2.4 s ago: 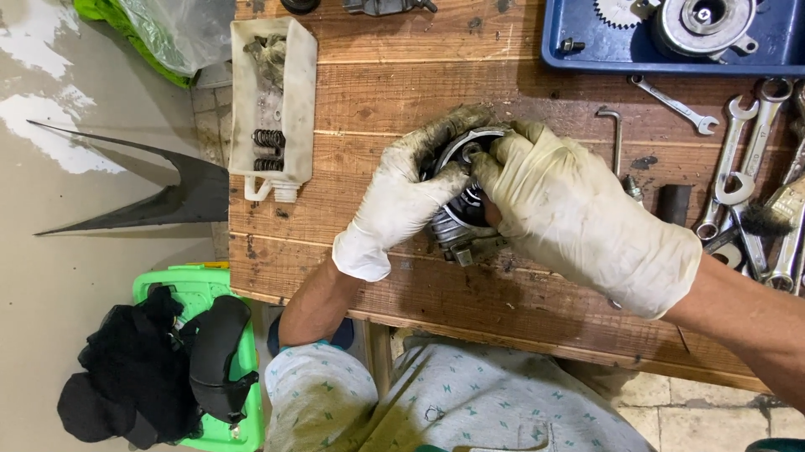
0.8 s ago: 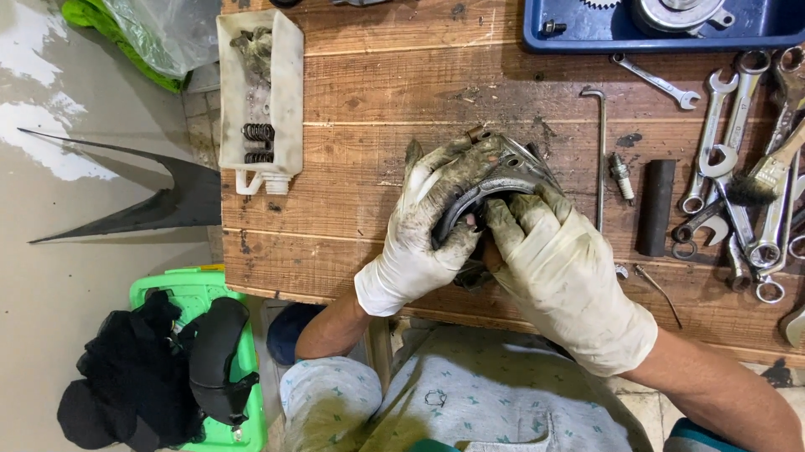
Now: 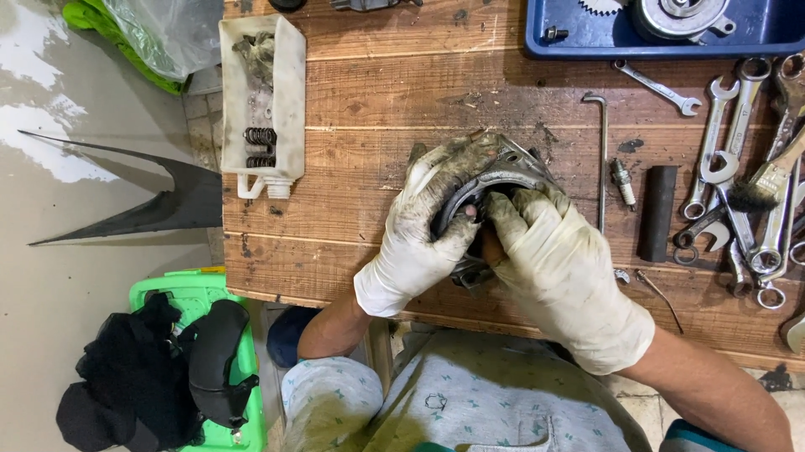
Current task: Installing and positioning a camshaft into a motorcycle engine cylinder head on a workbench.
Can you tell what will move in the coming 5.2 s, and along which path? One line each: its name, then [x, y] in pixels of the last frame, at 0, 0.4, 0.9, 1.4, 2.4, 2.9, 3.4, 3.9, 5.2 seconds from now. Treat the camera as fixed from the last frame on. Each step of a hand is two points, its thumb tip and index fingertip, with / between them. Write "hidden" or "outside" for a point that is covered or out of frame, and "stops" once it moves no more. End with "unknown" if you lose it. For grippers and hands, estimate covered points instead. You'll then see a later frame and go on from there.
grey metal cylinder head: [491, 201] [488, 203] [486, 197] [485, 195] [490, 199] [511, 208] [509, 206] [513, 203] [523, 199]
steel camshaft with bearing: [482, 211] [485, 199] [480, 192] [477, 191] [482, 216] [499, 213] [500, 216] [502, 216] [509, 220]
left hand: [476, 208]/[483, 157] [472, 190]/[471, 140] [468, 179]/[468, 128] [469, 191]/[468, 136] [474, 217]/[481, 155] [490, 221]/[488, 156] [501, 217]/[495, 159] [503, 214]/[500, 159] [508, 205]/[506, 168]
right hand: [488, 232]/[492, 193] [501, 212]/[505, 181] [491, 206]/[493, 176] [494, 215]/[488, 171] [485, 231]/[485, 198] [521, 230]/[600, 144] [513, 232]/[551, 149] [520, 229]/[546, 155] [520, 219]/[547, 158]

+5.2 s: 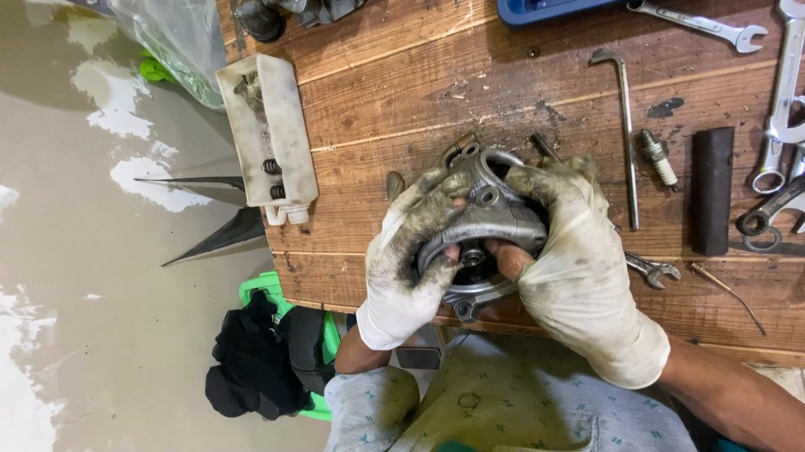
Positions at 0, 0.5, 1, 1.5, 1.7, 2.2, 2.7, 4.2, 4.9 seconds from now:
grey metal cylinder head: [487, 229] [446, 225] [435, 214] [435, 220] [431, 221] [432, 225] [428, 222] [421, 239] [439, 247]
steel camshaft with bearing: [472, 255] [443, 221] [437, 221] [431, 221] [451, 195] hidden hidden hidden [441, 231]
left hand: [454, 249]/[456, 202] [432, 223]/[425, 154] [432, 207]/[415, 136] [438, 210]/[419, 140] [439, 206]/[420, 137] [437, 221]/[411, 133] [427, 225]/[405, 138] [422, 245]/[407, 151] [434, 259]/[424, 173]
right hand: [498, 243]/[518, 171] [469, 230]/[447, 217] [466, 196]/[416, 190] [468, 162]/[422, 160] [542, 103]/[507, 103] [555, 122]/[521, 124] [559, 124]/[526, 127] [471, 188]/[436, 190] [505, 221]/[454, 210]

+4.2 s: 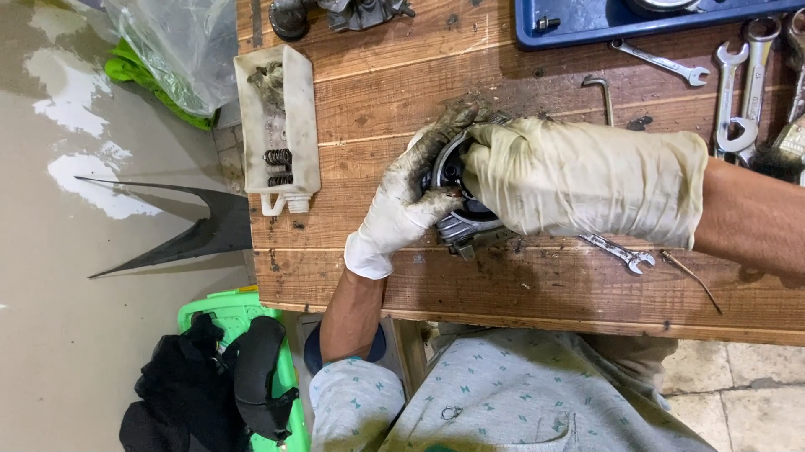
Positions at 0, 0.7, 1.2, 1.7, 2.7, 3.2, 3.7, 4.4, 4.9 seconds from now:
grey metal cylinder head: [467, 196] [486, 201] [496, 201] [503, 195] [505, 198] [502, 199] [501, 197] [508, 192] [507, 194]
steel camshaft with bearing: hidden [482, 192] [495, 207] stops
left hand: [470, 200]/[462, 118] [483, 209]/[475, 137] [490, 219]/[473, 178] [506, 221]/[486, 197] [482, 221]/[480, 202] [482, 215]/[463, 196] [487, 219]/[490, 194] [503, 223]/[500, 191] [500, 225]/[498, 197]
right hand: [520, 147]/[487, 151] [539, 184]/[497, 171] [524, 215]/[542, 132] [522, 215]/[534, 146] [520, 211]/[537, 146] [516, 220]/[532, 146] [515, 219]/[532, 139] [510, 224]/[529, 136] [511, 225]/[530, 135]

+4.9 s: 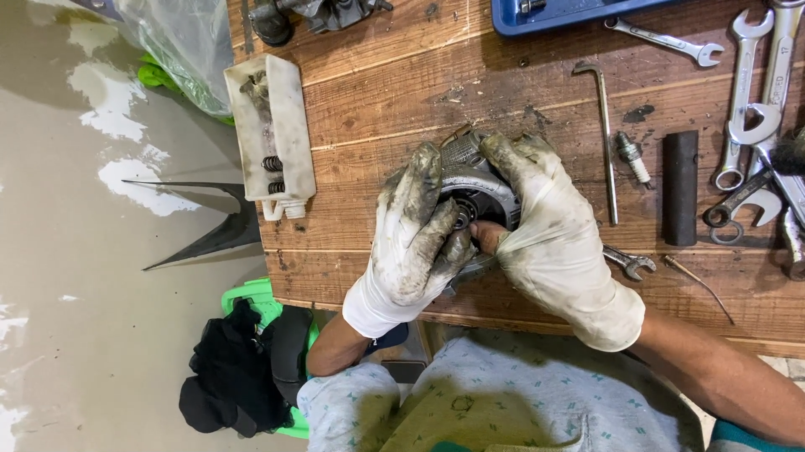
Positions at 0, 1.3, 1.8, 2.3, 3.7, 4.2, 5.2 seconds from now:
left hand: [461, 237]/[454, 209] [466, 233]/[458, 207] [472, 236]/[461, 205] [464, 241]/[453, 210] [433, 225]/[422, 176] [435, 232]/[422, 185] [433, 237]/[422, 190]
right hand: [480, 232]/[493, 138] [482, 232]/[495, 142] [485, 230]/[495, 142] [482, 232]/[493, 142] [488, 224]/[500, 149] [471, 245]/[471, 223] [468, 241]/[465, 221]

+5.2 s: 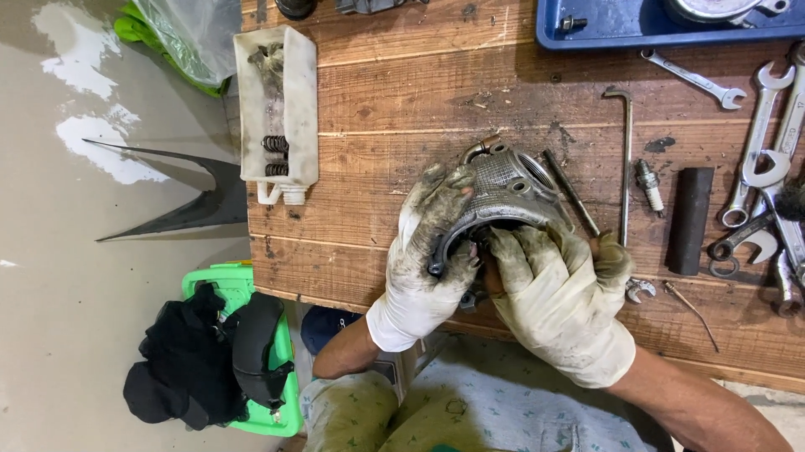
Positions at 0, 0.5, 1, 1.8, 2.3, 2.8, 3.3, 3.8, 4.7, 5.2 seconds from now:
grey metal cylinder head: [498, 216] [491, 217] [478, 217] [472, 219] [489, 226] [496, 234] [493, 234] [493, 238] [492, 231] [491, 227]
steel camshaft with bearing: [485, 239] [477, 228] [470, 223] [459, 216] [475, 240] [484, 250] [482, 248] [482, 245] [483, 240] [483, 233]
left hand: [469, 243]/[464, 194] [466, 236]/[457, 182] [467, 228]/[453, 168] [466, 228]/[448, 164] [471, 248]/[454, 191] [471, 257]/[463, 207] [471, 262]/[463, 205] [472, 258]/[462, 204] [472, 252]/[462, 192] [472, 242]/[458, 184]
right hand: [497, 250]/[498, 230] [516, 237]/[495, 219] [475, 238]/[481, 251] [520, 181]/[506, 179] [502, 247]/[494, 230] [487, 258]/[500, 239] [486, 257]/[497, 244] [488, 260]/[497, 240] [494, 255]/[507, 233] [491, 245]/[506, 232]

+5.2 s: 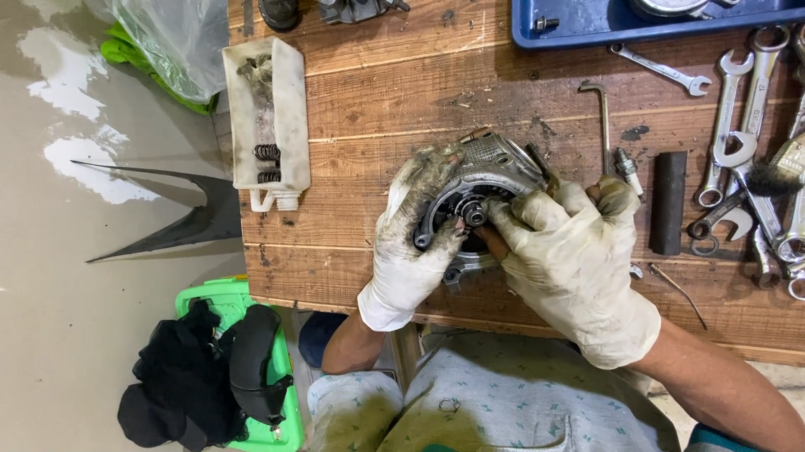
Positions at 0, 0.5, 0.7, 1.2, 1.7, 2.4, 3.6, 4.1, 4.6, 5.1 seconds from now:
grey metal cylinder head: [479, 203] [475, 210] [475, 209] [457, 214] [467, 215] [483, 210] [465, 214] [465, 215] [462, 213] [452, 212]
steel camshaft with bearing: [473, 213] [473, 211] [466, 208] [450, 219] [490, 221] [506, 229] [488, 237] [478, 235] [482, 231] [459, 217]
left hand: [462, 219]/[445, 164] [461, 215]/[440, 163] [457, 214]/[435, 161] [451, 252]/[435, 169] [450, 245]/[436, 171] [453, 241]/[440, 170] [450, 238]/[433, 171] stops
right hand: [481, 226]/[494, 211] [479, 227]/[492, 211] [489, 233]/[474, 191] [485, 205]/[468, 198] [520, 226]/[508, 202] [521, 259]/[542, 224] [517, 256]/[512, 228] [500, 274]/[481, 250] [511, 257]/[483, 235] [481, 226]/[464, 213]

